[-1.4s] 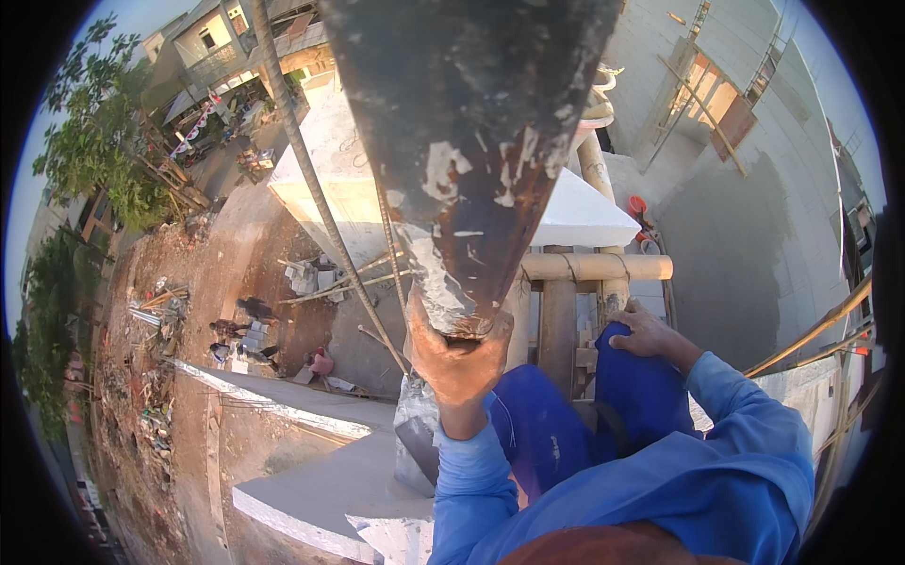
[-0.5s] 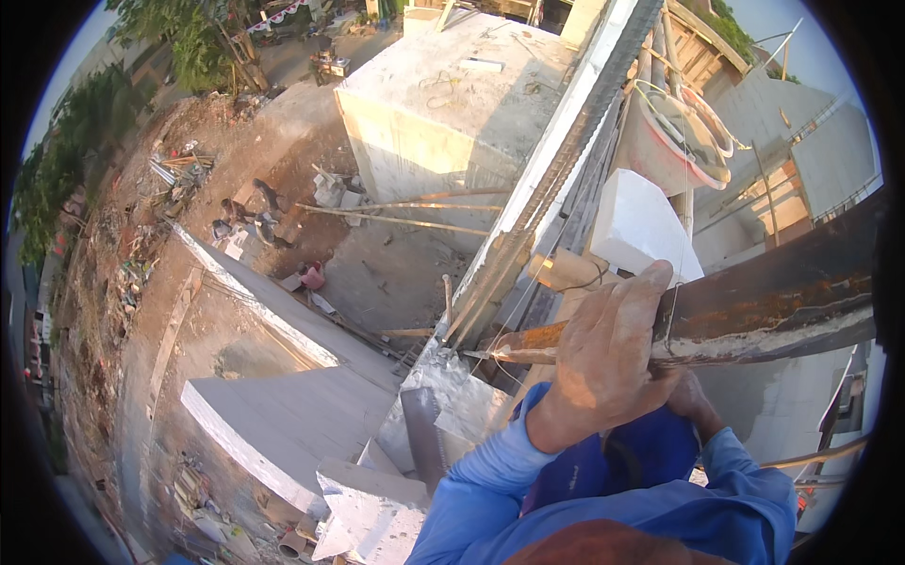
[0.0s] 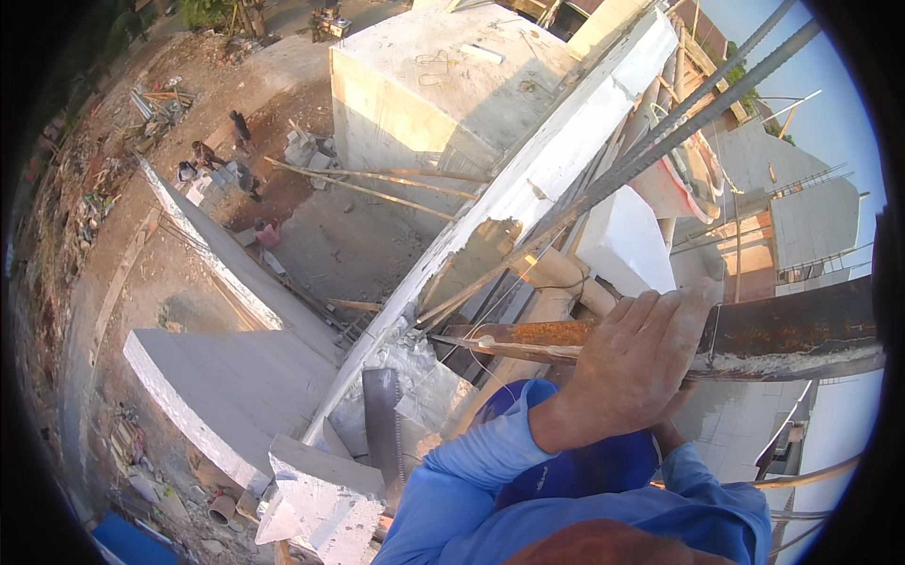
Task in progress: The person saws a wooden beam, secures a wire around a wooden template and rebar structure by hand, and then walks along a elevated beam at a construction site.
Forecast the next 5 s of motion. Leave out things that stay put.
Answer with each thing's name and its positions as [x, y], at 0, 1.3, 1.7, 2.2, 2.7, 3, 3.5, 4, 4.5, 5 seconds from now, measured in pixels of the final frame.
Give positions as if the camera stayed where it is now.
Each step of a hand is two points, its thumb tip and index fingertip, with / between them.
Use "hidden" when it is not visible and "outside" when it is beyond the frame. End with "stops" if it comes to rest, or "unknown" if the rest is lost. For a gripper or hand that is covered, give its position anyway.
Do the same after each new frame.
left hand: [685, 365]/[706, 277] [685, 348]/[700, 270] [627, 397]/[614, 388] [429, 490]/[425, 481] [453, 452]/[449, 440] [392, 474]/[388, 470] [364, 466]/[361, 463] [344, 414]/[336, 407] [381, 381]/[376, 369] [420, 488]/[420, 479]
right hand: [627, 396]/[633, 376] [622, 395]/[627, 372] [621, 385]/[621, 364] [612, 363]/[600, 359] [605, 366]/[593, 362] [596, 363]/[582, 361] [591, 364]/[580, 357] [586, 353]/[574, 347] [594, 344]/[579, 341] [617, 373]/[607, 363]

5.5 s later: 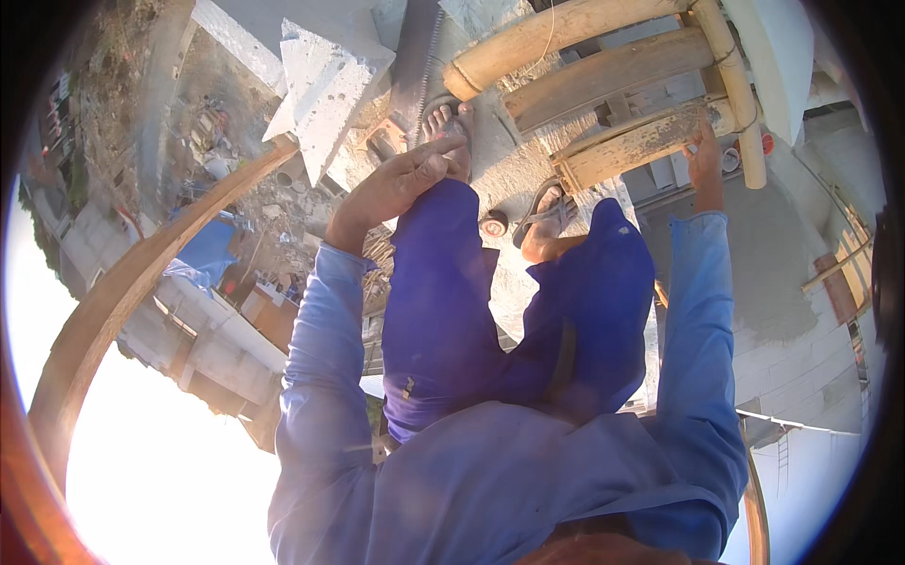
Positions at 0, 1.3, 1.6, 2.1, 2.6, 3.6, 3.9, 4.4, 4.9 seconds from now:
left hand: [433, 145]/[444, 139] [305, 502]/[300, 441] unknown
right hand: [703, 119]/[701, 113] [616, 402]/[617, 385] [646, 446]/[642, 432] [644, 488]/[640, 470] [638, 482]/[635, 459] [594, 432]/[595, 420] [570, 416]/[573, 404] [531, 420]/[539, 415] [500, 439]/[501, 431]

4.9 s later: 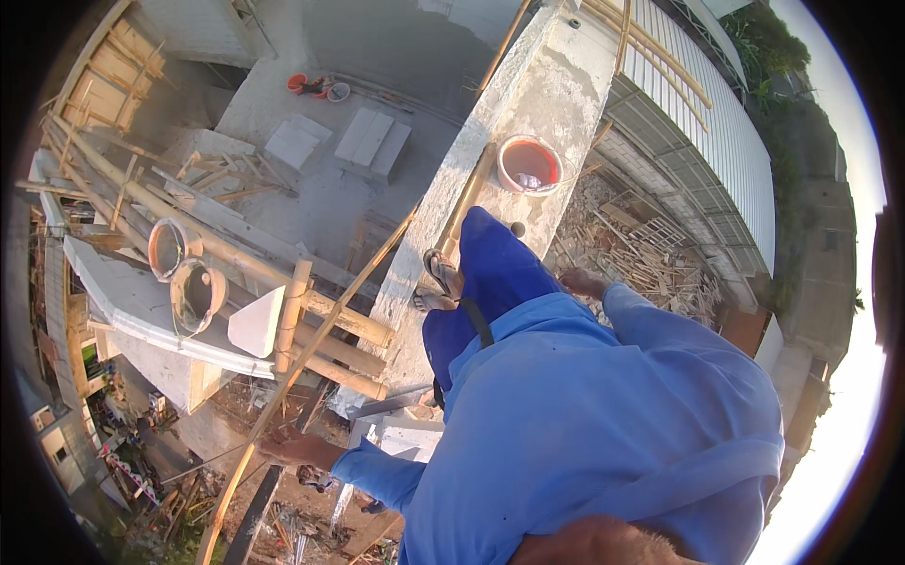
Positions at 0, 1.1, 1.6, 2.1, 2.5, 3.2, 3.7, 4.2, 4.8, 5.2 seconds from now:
long light wooden slat: [283, 388] [283, 388] [283, 388] [283, 388] [235, 439] [301, 332] [338, 371] [331, 422] [375, 271] [391, 267]
left hand: [257, 443]/[260, 441] [246, 429]/[254, 445] [260, 435]/[267, 450] [258, 437]/[263, 448] [258, 425]/[258, 439] [255, 461]/[268, 463] [299, 445]/[304, 462] [376, 332]/[365, 332] [396, 236]/[386, 236] [401, 246]/[400, 246]
right hand: [563, 293]/[560, 290] [517, 176]/[516, 182] [494, 96]/[493, 101] [593, 107]/[595, 111] [455, 116]/[452, 117] [379, 277]/[354, 266] [372, 300]/[372, 297] [372, 294]/[370, 291] [385, 269]/[385, 271] [448, 184]/[451, 183]

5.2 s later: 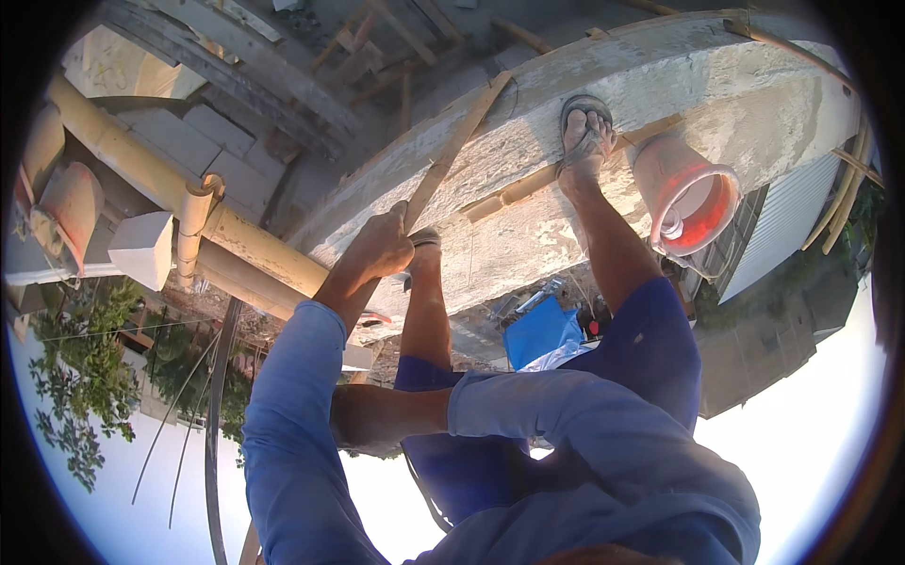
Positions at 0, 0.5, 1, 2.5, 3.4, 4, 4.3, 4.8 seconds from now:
long light wooden slat: [365, 290] [381, 244] [389, 252] [445, 163] [278, 488] outside stops
left hand: [400, 238]/[400, 211] [387, 243]/[393, 210] [395, 258]/[396, 222] [470, 107]/[451, 86] [362, 314]/[335, 294] [422, 409]/[419, 393] [423, 411]/[419, 404] [483, 405]/[482, 403]
right hand: [573, 120]/[578, 117] [421, 236]/[427, 222] [400, 206]/[416, 209] [531, 143]/[535, 140] [419, 208]/[413, 200] [505, 291]/[497, 281] [628, 286]/[624, 278] [765, 240]/[750, 210]

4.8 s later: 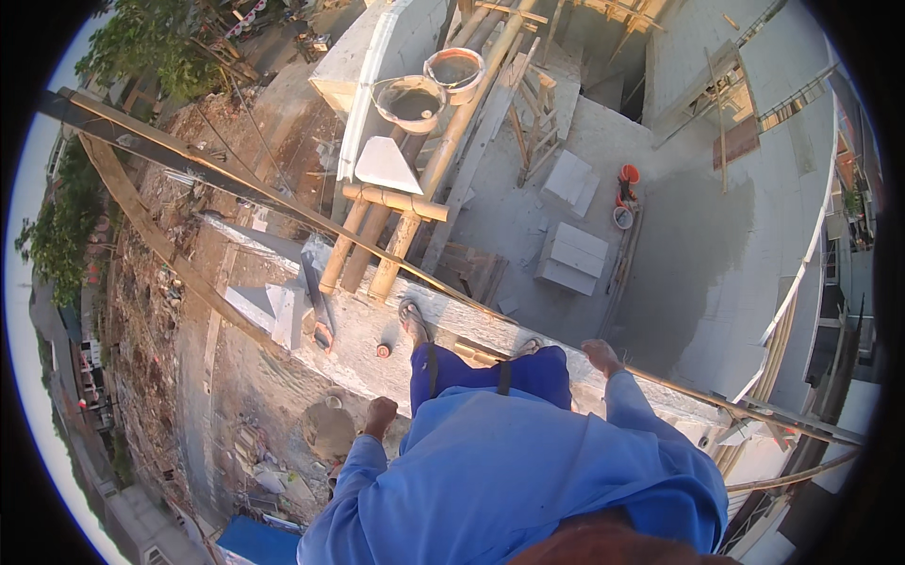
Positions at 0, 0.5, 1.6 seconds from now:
left hand: [391, 410]/[388, 410] [411, 437]/[412, 437] [362, 406]/[361, 404]
right hand: [585, 348]/[583, 345] [585, 378]/[583, 379] [529, 439]/[527, 439]

